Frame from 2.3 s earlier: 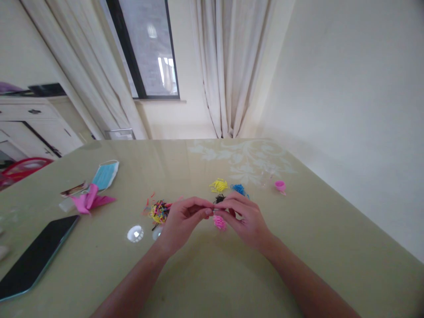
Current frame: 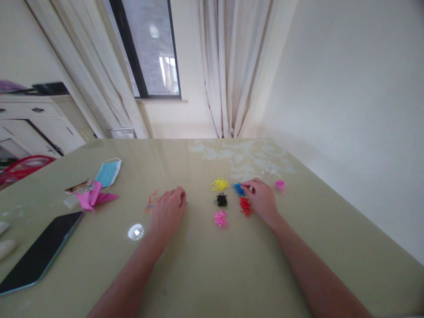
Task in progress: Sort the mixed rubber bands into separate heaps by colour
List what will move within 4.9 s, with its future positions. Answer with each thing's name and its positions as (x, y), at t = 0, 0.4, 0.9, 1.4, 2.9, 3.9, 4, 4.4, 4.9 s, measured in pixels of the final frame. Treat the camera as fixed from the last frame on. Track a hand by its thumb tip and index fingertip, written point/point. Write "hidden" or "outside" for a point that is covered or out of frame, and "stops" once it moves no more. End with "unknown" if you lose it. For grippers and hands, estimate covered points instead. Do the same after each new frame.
yellow rubber band: hidden (208, 199) (216, 209) (216, 211) hidden hidden hidden hidden hidden
blue rubber band: hidden hidden hidden hidden (213, 201) (225, 205) (229, 197) (237, 182) hidden
left hand: (183, 196)/(184, 199) (206, 200)/(208, 199) (215, 209)/(210, 207) (216, 211)/(212, 210) (209, 202)/(210, 199) (184, 201)/(184, 200) (182, 203)/(182, 203) (181, 197)/(183, 200) (192, 190)/(193, 190)
right hand: (243, 185)/(240, 187) (247, 180)/(245, 183) (221, 211)/(218, 207) (221, 210)/(219, 210) (216, 205)/(214, 199) (229, 201)/(227, 202) (232, 197)/(230, 200) (241, 182)/(240, 182) (244, 182)/(240, 183)

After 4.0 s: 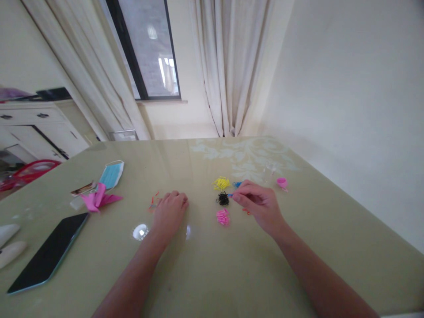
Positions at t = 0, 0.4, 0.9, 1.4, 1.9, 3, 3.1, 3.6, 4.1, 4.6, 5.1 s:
blue rubber band: (230, 195) (239, 180) hidden hidden hidden hidden hidden hidden hidden hidden hidden
black rubber band: hidden hidden (196, 191) (215, 205) (225, 198) hidden hidden hidden hidden hidden hidden
yellow rubber band: hidden hidden hidden hidden hidden hidden hidden (202, 194) (214, 206) (226, 197) (231, 185)
left hand: (184, 202)/(185, 203) (183, 197)/(185, 200) (194, 190)/(194, 189) (214, 204)/(213, 204) (187, 201)/(190, 201) (184, 193)/(187, 195) (184, 194)/(188, 194) (202, 195)/(202, 197) (213, 205)/(215, 207) (188, 201)/(188, 201) (185, 197)/(186, 200)
right hand: (233, 196)/(231, 198) (243, 180)/(241, 181) (245, 181)/(241, 182) (217, 207)/(214, 207) (230, 198)/(222, 200) (228, 194)/(223, 195) (228, 194)/(223, 194) (226, 196)/(221, 193) (217, 208)/(214, 205) (229, 194)/(228, 196) (233, 184)/(232, 185)

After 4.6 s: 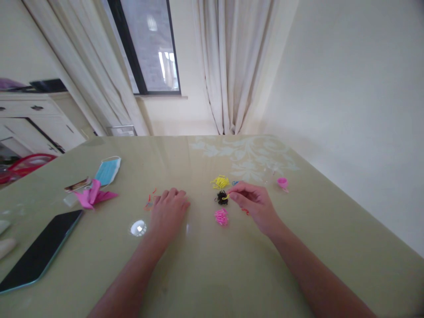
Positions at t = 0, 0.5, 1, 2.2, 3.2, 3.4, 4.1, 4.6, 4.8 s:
yellow rubber band: (226, 197) (231, 183) hidden hidden hidden hidden hidden hidden hidden
pink rubber band: hidden hidden (193, 187) (232, 194) (220, 211) hidden hidden hidden hidden
pink rubber band: hidden hidden hidden hidden hidden (186, 192) (214, 204) (216, 204) (219, 202)
left hand: (186, 199)/(186, 199) (183, 195)/(185, 198) (190, 189)/(195, 189) (180, 198)/(180, 201) (180, 194)/(181, 197) (180, 191)/(182, 193) (212, 205)/(213, 205) (212, 204)/(213, 205) (211, 201)/(213, 199)
right hand: (229, 194)/(228, 196) (233, 183)/(231, 184) (228, 175)/(224, 176) (238, 191)/(231, 195) (222, 212)/(216, 213) (225, 208)/(219, 208) (217, 206)/(215, 206) (218, 203)/(216, 207) (225, 199)/(222, 204)

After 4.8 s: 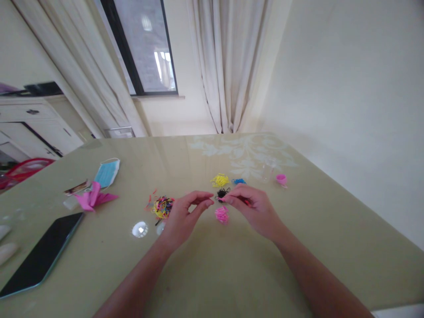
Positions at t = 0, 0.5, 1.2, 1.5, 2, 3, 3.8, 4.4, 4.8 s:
pink rubber band: (219, 201) (231, 197) (223, 206) hidden hidden hidden hidden hidden hidden
pink rubber band: hidden hidden hidden hidden (215, 205) (236, 194) (220, 209) hidden hidden
red rubber band: hidden hidden hidden hidden hidden hidden hidden (214, 202) (228, 196)
left hand: (211, 200)/(213, 198) (184, 200)/(190, 196) (188, 198)/(189, 201) (193, 194)/(195, 196) (213, 203)/(213, 204) (183, 199)/(182, 194) (180, 193)/(182, 194) (214, 201)/(212, 200) (198, 195)/(202, 194)
right hand: (225, 197)/(222, 202) (238, 192)/(233, 203) (224, 202)/(222, 206) (221, 209)/(219, 212) (216, 206)/(216, 206) (241, 191)/(235, 194) (221, 208)/(219, 209) (217, 207)/(216, 200) (230, 195)/(228, 200)

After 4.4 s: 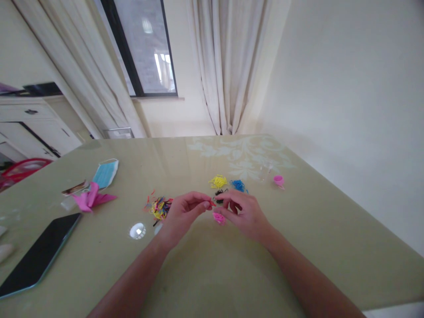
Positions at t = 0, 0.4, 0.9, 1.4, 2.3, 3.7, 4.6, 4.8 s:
red rubber band: (212, 203) (225, 196) (241, 192) (248, 202) hidden hidden hidden hidden
red rubber band: hidden hidden hidden hidden (182, 197) (213, 205) (213, 204) (220, 202)
left hand: (211, 202)/(210, 200) (197, 196)/(200, 195) (172, 199)/(171, 202) (174, 196)/(175, 199) (180, 195)/(181, 198) (212, 205)/(212, 206) (208, 201)/(208, 202) (198, 195)/(198, 197)
right hand: (214, 208)/(214, 201) (227, 196)/(226, 201) (241, 190)/(242, 193) (247, 201)/(249, 204) (236, 192)/(243, 199) (218, 206)/(216, 207) (220, 204)/(217, 206) (222, 201)/(219, 203)

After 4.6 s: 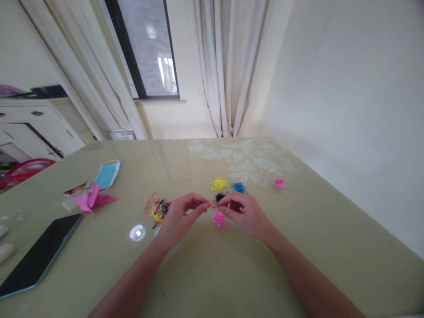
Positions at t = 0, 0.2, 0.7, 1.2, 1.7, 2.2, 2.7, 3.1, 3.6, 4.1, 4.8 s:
red rubber band: (213, 207) (220, 205) (234, 205) (236, 205) (245, 205) hidden hidden hidden hidden hidden hidden
red rubber band: hidden hidden (183, 197) (182, 202) (182, 201) (202, 199) (211, 211) (218, 214) (229, 208) (246, 202) (248, 205)
left hand: (208, 203)/(208, 205) (198, 197)/(198, 199) (179, 197)/(181, 201) (177, 200)/(179, 204) (176, 200)/(180, 203) (202, 199)/(199, 198) (211, 212)/(207, 211) (217, 216)/(215, 215) (194, 204)/(195, 200) (172, 206)/(173, 207) (175, 197)/(174, 202)
right hand: (220, 207)/(217, 208) (222, 204)/(219, 206) (239, 203)/(237, 217) (242, 203)/(241, 217) (246, 206)/(246, 210) (250, 208)/(249, 212) (249, 206)/(252, 207) (222, 217)/(222, 213) (234, 210)/(232, 211) (246, 203)/(246, 203) (252, 207)/(250, 211)

